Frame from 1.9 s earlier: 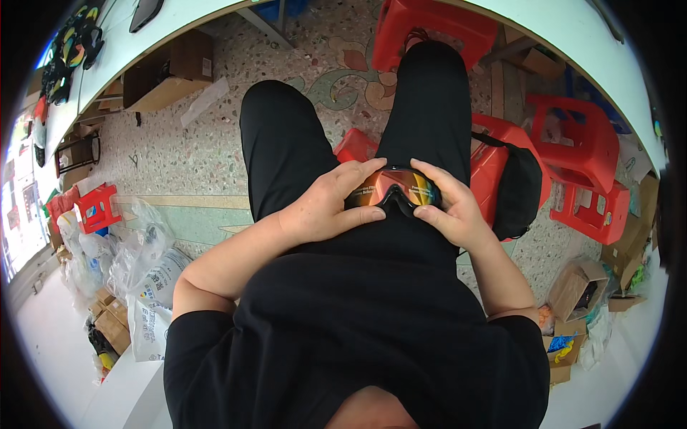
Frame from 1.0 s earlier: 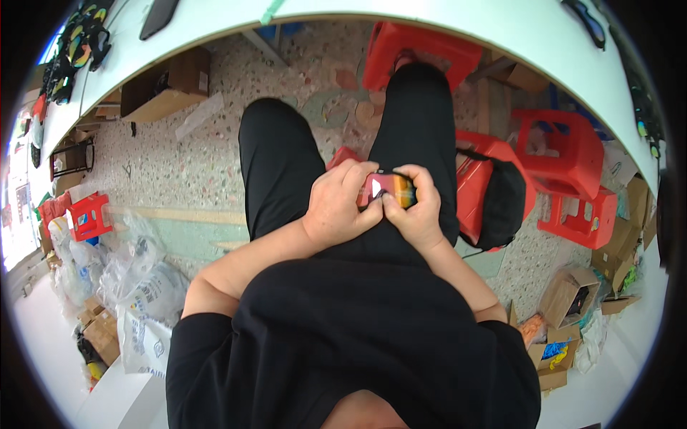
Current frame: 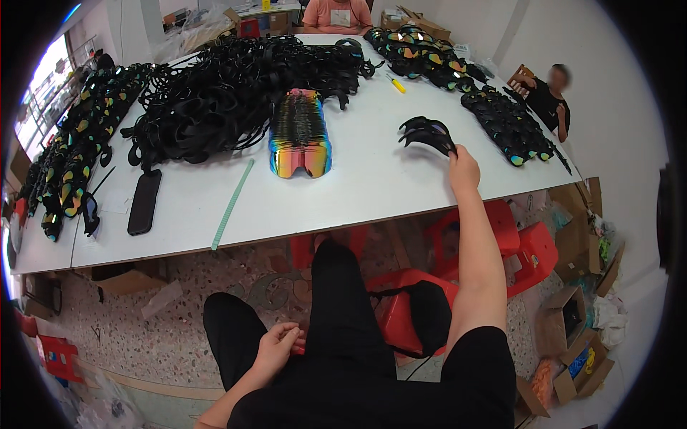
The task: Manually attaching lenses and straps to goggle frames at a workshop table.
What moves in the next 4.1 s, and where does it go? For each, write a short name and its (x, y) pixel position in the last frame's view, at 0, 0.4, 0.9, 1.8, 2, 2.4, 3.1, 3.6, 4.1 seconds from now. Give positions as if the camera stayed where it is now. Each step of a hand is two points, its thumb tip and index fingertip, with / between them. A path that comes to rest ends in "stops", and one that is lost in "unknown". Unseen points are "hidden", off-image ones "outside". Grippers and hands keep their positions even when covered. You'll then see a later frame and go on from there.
rainbow mirrored lens: (301, 160) (301, 160) (298, 160) (308, 156) (318, 282) (320, 316) (303, 322) stops
black goggle frame: hidden hidden hidden (187, 129) (245, 244) (298, 334) (275, 317) (279, 319) (282, 320)
left hand: (295, 330)/(297, 325) (301, 329)/(303, 327) (285, 324)/(287, 319) (178, 142)/(174, 130) (219, 257)/(215, 246) (306, 352)/(301, 341) (265, 309)/(269, 308) stops
right hand: (450, 151)/(453, 147) (443, 148)/(465, 140) (313, 170)/(309, 140) (320, 161)/(321, 138) (316, 291)/(300, 268) (326, 312)/(311, 297) (312, 331)/(309, 310) stops

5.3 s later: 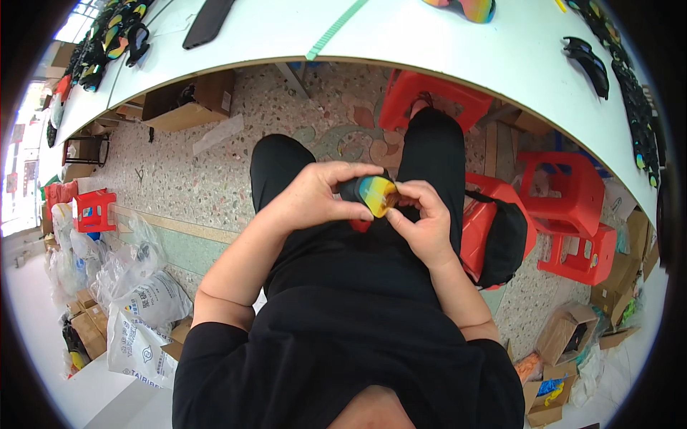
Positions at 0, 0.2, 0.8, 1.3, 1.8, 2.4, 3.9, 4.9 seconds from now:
rainbow mirrored lens: (381, 195) (378, 203) (375, 204) (383, 217) (379, 205) (376, 199) (374, 200) (373, 212)
black goggle frame: (367, 191) (364, 202) (361, 201) (378, 212) (376, 205) (371, 196) (366, 199) (371, 211)
left hand: (368, 219)/(380, 171) (371, 232)/(383, 181) (367, 233)/(381, 181) (367, 249)/(384, 191) (365, 237)/(377, 182) (366, 235)/(370, 165) (364, 226)/(368, 172) (357, 239)/(368, 188)
right hand: (388, 210)/(397, 187) (389, 218)/(394, 195) (387, 216)/(397, 192) (402, 222)/(405, 182) (397, 218)/(406, 182) (383, 232)/(406, 192) (379, 232)/(395, 197) (395, 209)/(387, 200)

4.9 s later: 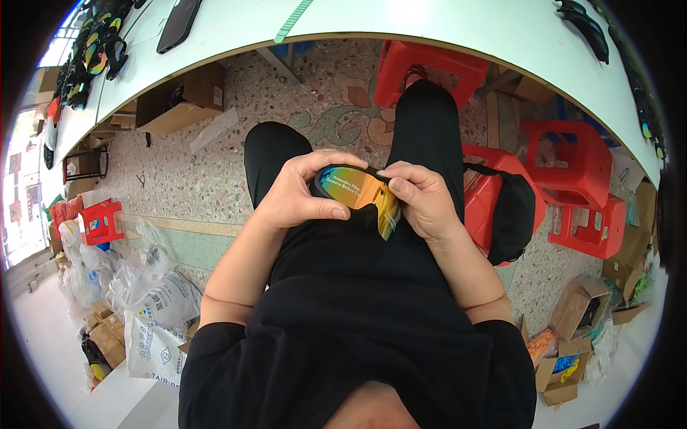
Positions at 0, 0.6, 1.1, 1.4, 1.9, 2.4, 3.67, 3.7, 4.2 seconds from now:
rainbow mirrored lens: (365, 192) (357, 182) (368, 185) (368, 184) (359, 182) (362, 174) (380, 162) (380, 161) (391, 168)
black goggle frame: (363, 191) (357, 186) (368, 192) (368, 192) (359, 190) (362, 184) (382, 170) (382, 170) (392, 176)
left hand: (349, 222)/(358, 167) (348, 209)/(346, 153) (366, 209)/(366, 158) (365, 203)/(363, 163) (343, 189)/(343, 158) (345, 181)/(339, 157) (379, 177)/(355, 152) (384, 181)/(359, 157) (400, 198)/(368, 156)
right hand: (389, 187)/(380, 178) (373, 225)/(379, 173) (392, 220)/(381, 160) (419, 161)/(375, 158) (422, 185)/(394, 171) (427, 175)/(406, 160) (419, 177)/(409, 169) (420, 175)/(411, 173) (394, 183)/(395, 168)

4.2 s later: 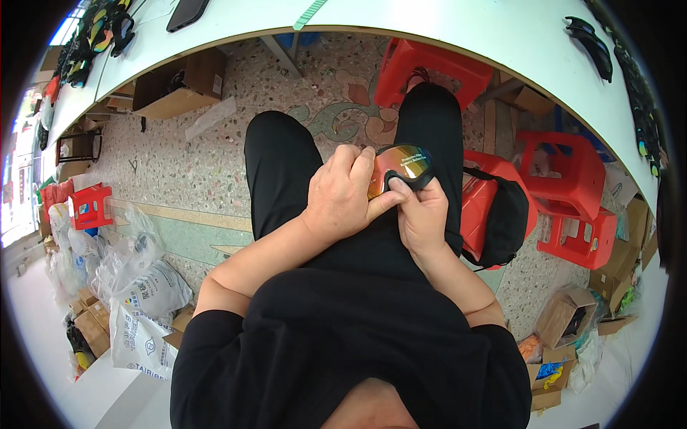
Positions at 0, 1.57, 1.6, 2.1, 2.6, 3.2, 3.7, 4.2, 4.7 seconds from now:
rainbow mirrored lens: (395, 166) (381, 186) (381, 184) (356, 157) (330, 145) (318, 149) (279, 141) (333, 139) (354, 139)
black goggle frame: (395, 174) (384, 188) (384, 187) (351, 161) (324, 150) (314, 154) (273, 148) (322, 149) (345, 148)
thin black goggle rim: hidden hidden hidden hidden hidden outside outside (408, 143) (436, 128)
left hand: (401, 196)/(373, 153) (373, 177)/(368, 164) (374, 177)/(368, 166) (357, 165)/(368, 147) (347, 152)/(350, 140) (337, 158)/(338, 144) (293, 155)/(307, 122) (348, 160)/(364, 132) (378, 161)/(388, 134)
right hand: (397, 181)/(398, 167) (371, 203)/(387, 168) (371, 204)/(387, 169) (359, 181)/(378, 151) outside outside (406, 41)/(375, 19) (400, 161)/(419, 132) (454, 147)/(455, 125)

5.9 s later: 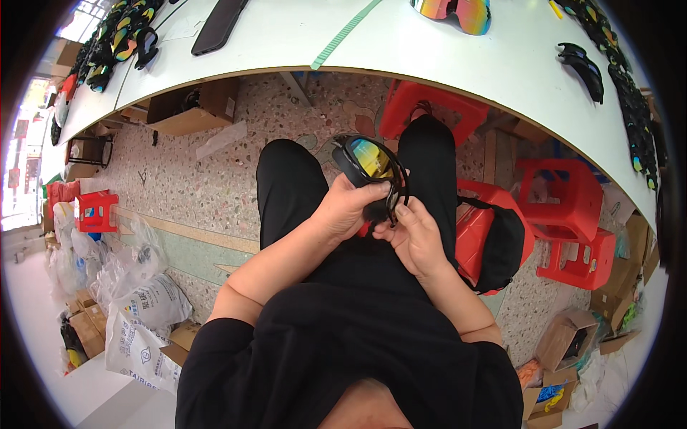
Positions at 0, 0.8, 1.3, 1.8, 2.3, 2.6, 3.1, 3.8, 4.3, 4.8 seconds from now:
rainbow mirrored lens: (374, 164) (410, 200) (416, 210) (415, 209) (412, 210) (412, 210) (416, 212) (411, 208) (410, 211) (417, 214)
black goggle frame: (365, 175) (408, 209) (414, 216) (412, 217) (410, 217) (409, 217) (412, 218) (408, 215) (408, 217) (414, 222)
thin black goggle rim: (395, 175) (415, 207) (419, 220) (416, 222) (412, 224) (412, 224) (415, 225) (407, 220) (407, 223) (414, 227)
left hand: (388, 190)/(395, 170) (418, 202)/(412, 171) (416, 208)/(416, 186) (414, 211)/(412, 181) (404, 198)/(405, 189) (404, 196)/(402, 194) (410, 198)/(408, 198) (393, 224)/(385, 219) (395, 221)/(386, 219) (403, 222)/(390, 217)
right hand: (401, 206)/(392, 205) (422, 182)/(424, 170) (430, 217)/(438, 208) (426, 212)/(427, 193) (422, 211)/(424, 192) (424, 212)/(424, 192) (431, 201)/(432, 199) (414, 221)/(429, 207) (411, 219)/(426, 213) (431, 239)/(442, 221)

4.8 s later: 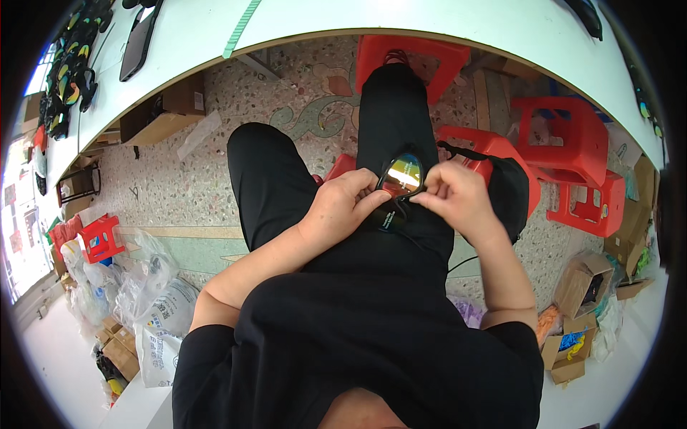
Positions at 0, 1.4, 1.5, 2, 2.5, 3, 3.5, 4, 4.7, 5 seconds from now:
rainbow mirrored lens: (400, 182) (418, 187) (420, 190) (422, 207) (416, 209) (414, 199) (406, 193) (392, 197) (374, 196) (375, 201)
black goggle frame: (397, 192) (415, 196) (417, 198) (420, 210) (414, 212) (411, 207) (404, 200) (389, 200) (375, 201) (376, 207)
thin black goggle rim: (398, 197) (416, 200) (418, 202) (421, 212) (415, 214) (412, 210) (401, 203) (390, 204) (378, 199) (378, 204)
left hand: (385, 196)/(369, 192) (409, 168)/(405, 166) (417, 170)/(410, 172) (425, 188)/(419, 184) (421, 190)/(414, 187) (410, 178)/(401, 177) (395, 197)/(384, 191) (378, 208)/(367, 180) (374, 202)/(363, 178) (377, 216)/(362, 183)
right hand: (421, 208)/(430, 186) (432, 167)/(430, 164) (435, 175)/(436, 172) (433, 202)/(432, 189) (425, 204)/(423, 188) (421, 189)/(428, 174) (402, 211)/(417, 172) (392, 196)/(383, 156) (393, 220)/(399, 205) (398, 220)/(401, 208)

